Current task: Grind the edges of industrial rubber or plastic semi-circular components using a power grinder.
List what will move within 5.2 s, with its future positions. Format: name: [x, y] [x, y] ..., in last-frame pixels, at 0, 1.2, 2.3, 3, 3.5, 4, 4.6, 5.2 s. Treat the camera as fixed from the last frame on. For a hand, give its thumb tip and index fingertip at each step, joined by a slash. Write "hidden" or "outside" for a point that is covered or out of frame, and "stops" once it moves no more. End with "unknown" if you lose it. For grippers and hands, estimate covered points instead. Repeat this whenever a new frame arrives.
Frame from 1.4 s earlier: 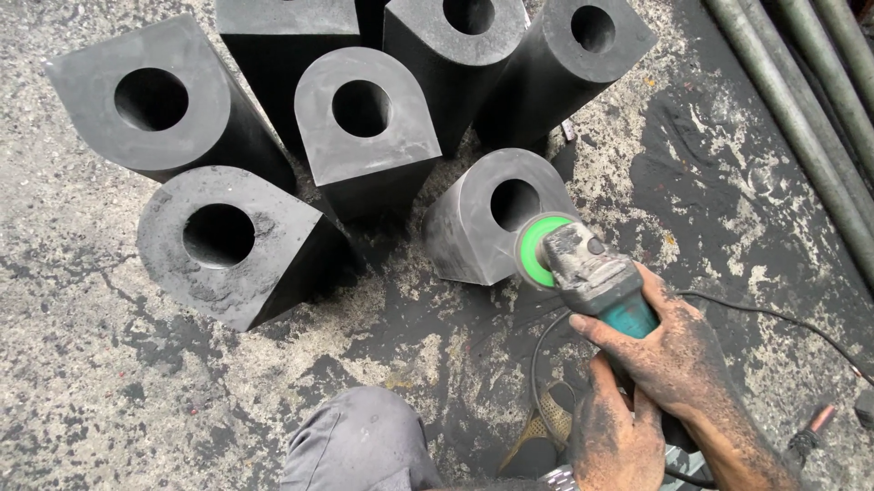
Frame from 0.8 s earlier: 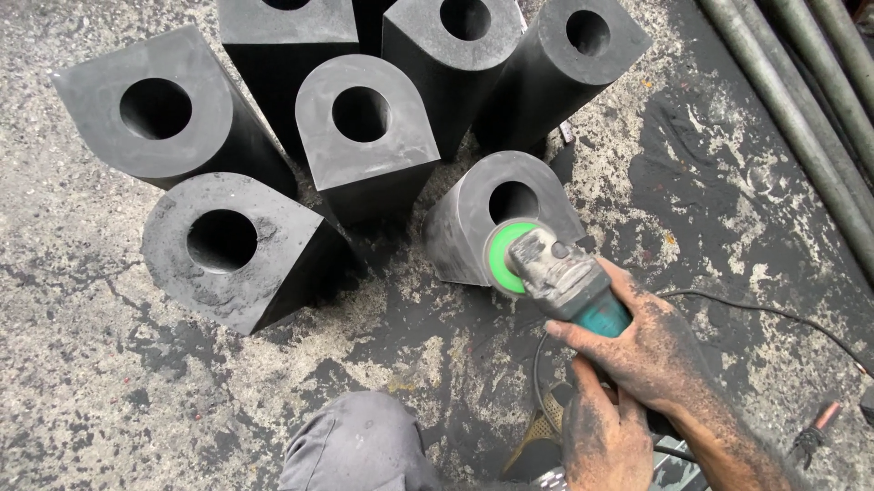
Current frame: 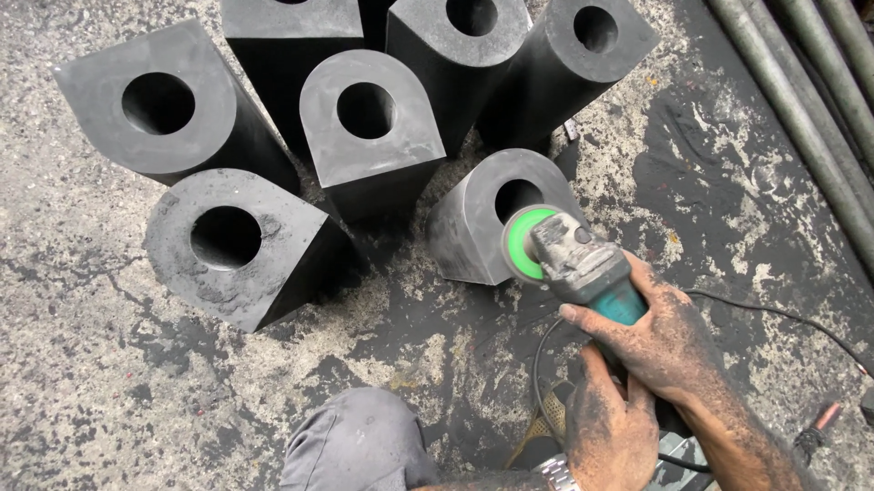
teal angle grinder with green disc: [590, 276] [601, 297] [620, 282] [613, 285] [619, 279] [619, 272] [704, 301] [603, 362]
left hand: [641, 370]/[602, 352] [663, 370]/[618, 352] [671, 375]/[619, 347] [674, 377]/[631, 360] unknown
right hand: [565, 315]/[595, 265] [584, 332]/[619, 280] [599, 322]/[632, 276] [584, 317]/[626, 278] [589, 311]/[632, 268] [596, 305]/[628, 266] [682, 326]/[707, 304] [593, 366]/[587, 362]

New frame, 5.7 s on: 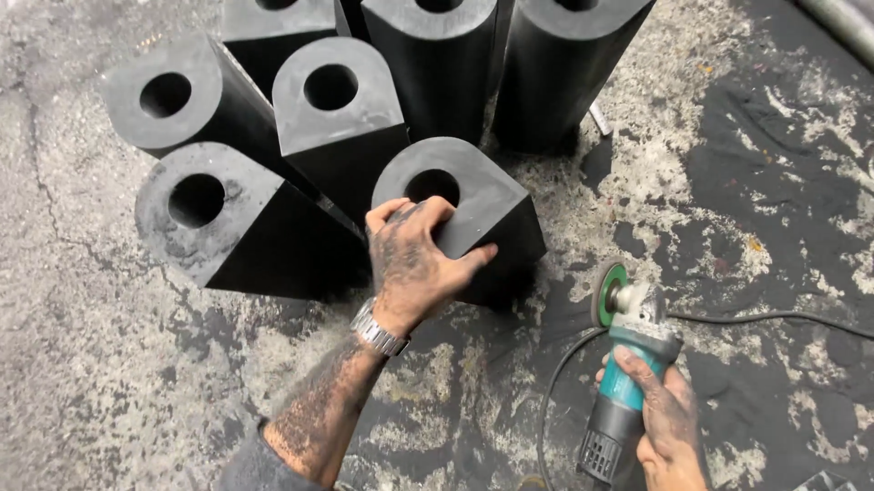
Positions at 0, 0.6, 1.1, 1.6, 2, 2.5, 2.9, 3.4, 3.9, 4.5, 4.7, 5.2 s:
teal angle grinder with green disc: [639, 352] [587, 389] outside outside [496, 464] [486, 467] [497, 447] [570, 364] [604, 341] [661, 379] [679, 382] [681, 390]
black D-shaped rubber block with hole: [464, 225] [425, 321] [449, 326] [450, 325] [453, 325] [446, 329] [445, 332] [441, 337] [438, 341] [422, 327] [425, 317] [424, 315]
left hand: [491, 253]/[452, 227] [319, 374]/[339, 361] [346, 402]/[369, 392] [348, 402]/[374, 393] [352, 399]/[376, 390] [347, 400]/[371, 393] [348, 400]/[370, 393] [349, 400]/[371, 390] [348, 403]/[367, 416] [538, 299]/[528, 266] [489, 307]/[486, 294] [464, 343]/[438, 287]
right hand: [620, 356]/[627, 349] [561, 421]/[588, 367] outside/[473, 462] outside/[443, 469] outside/[507, 421] outside/[493, 419] outside/[506, 406] [545, 402]/[580, 353] [579, 374]/[614, 340] [638, 384]/[661, 365] [661, 390]/[678, 378] [662, 392]/[675, 382]

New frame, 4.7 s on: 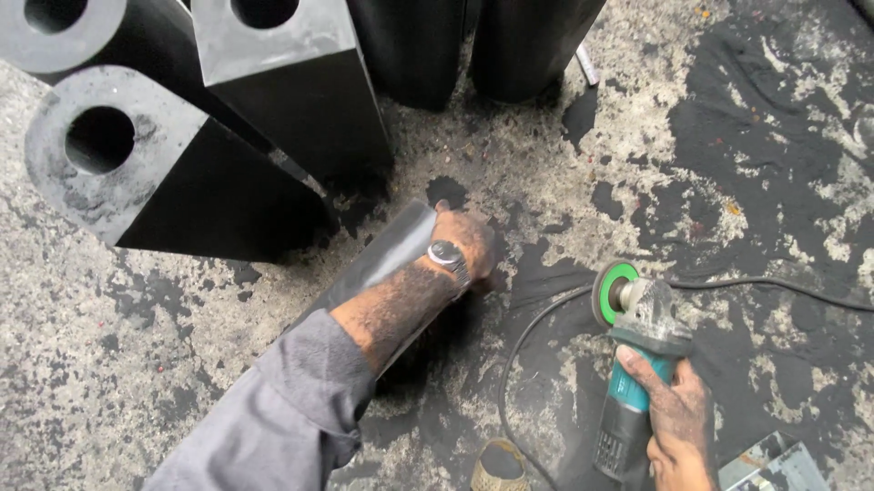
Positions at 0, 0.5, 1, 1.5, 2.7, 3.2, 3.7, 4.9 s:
teal angle grinder with green disc: [645, 348] [646, 356] [609, 362] [610, 387] outside outside outside [465, 434]
black D-shaped rubber block with hole: [393, 280] [395, 290] [374, 287] [346, 354] [364, 351] stops
left hand: [457, 270]/[455, 257] [414, 314]/[386, 251] [395, 352]/[359, 297] [288, 393]/[293, 370] [264, 422]/[298, 405] [268, 421]/[301, 410] stops
right hand: [626, 356]/[644, 343] [627, 359]/[641, 348] [585, 384]/[607, 347] [587, 405]/[613, 368] outside/[351, 490] outside/[373, 466] outside/[409, 436] [460, 485]/[472, 390]

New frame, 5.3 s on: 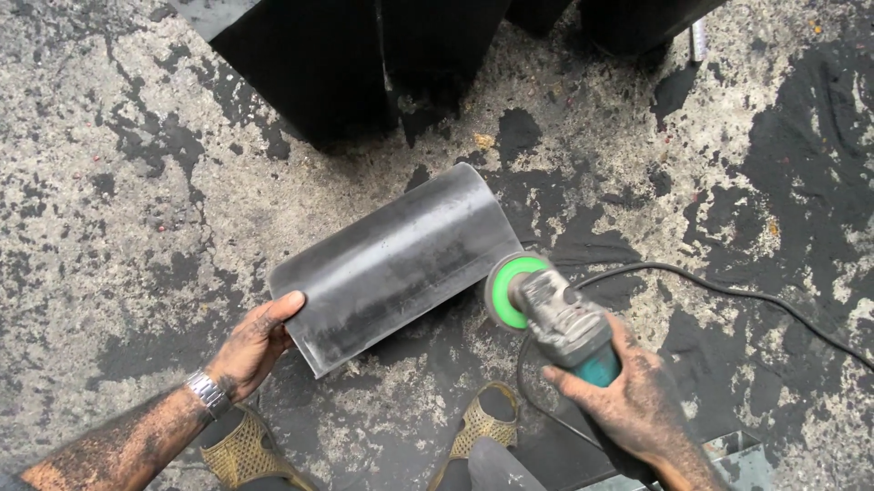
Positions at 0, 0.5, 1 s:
teal angle grinder with green disc: [576, 336] [656, 314] [691, 324]
black D-shaped rubber block with hole: [396, 270] [395, 271] [469, 163]
left hand: [293, 301]/[311, 310] [293, 316]/[310, 310] [476, 228]/[426, 137]
right hand: [550, 372]/[591, 312] [625, 334]/[655, 311] [669, 337]/[685, 321]

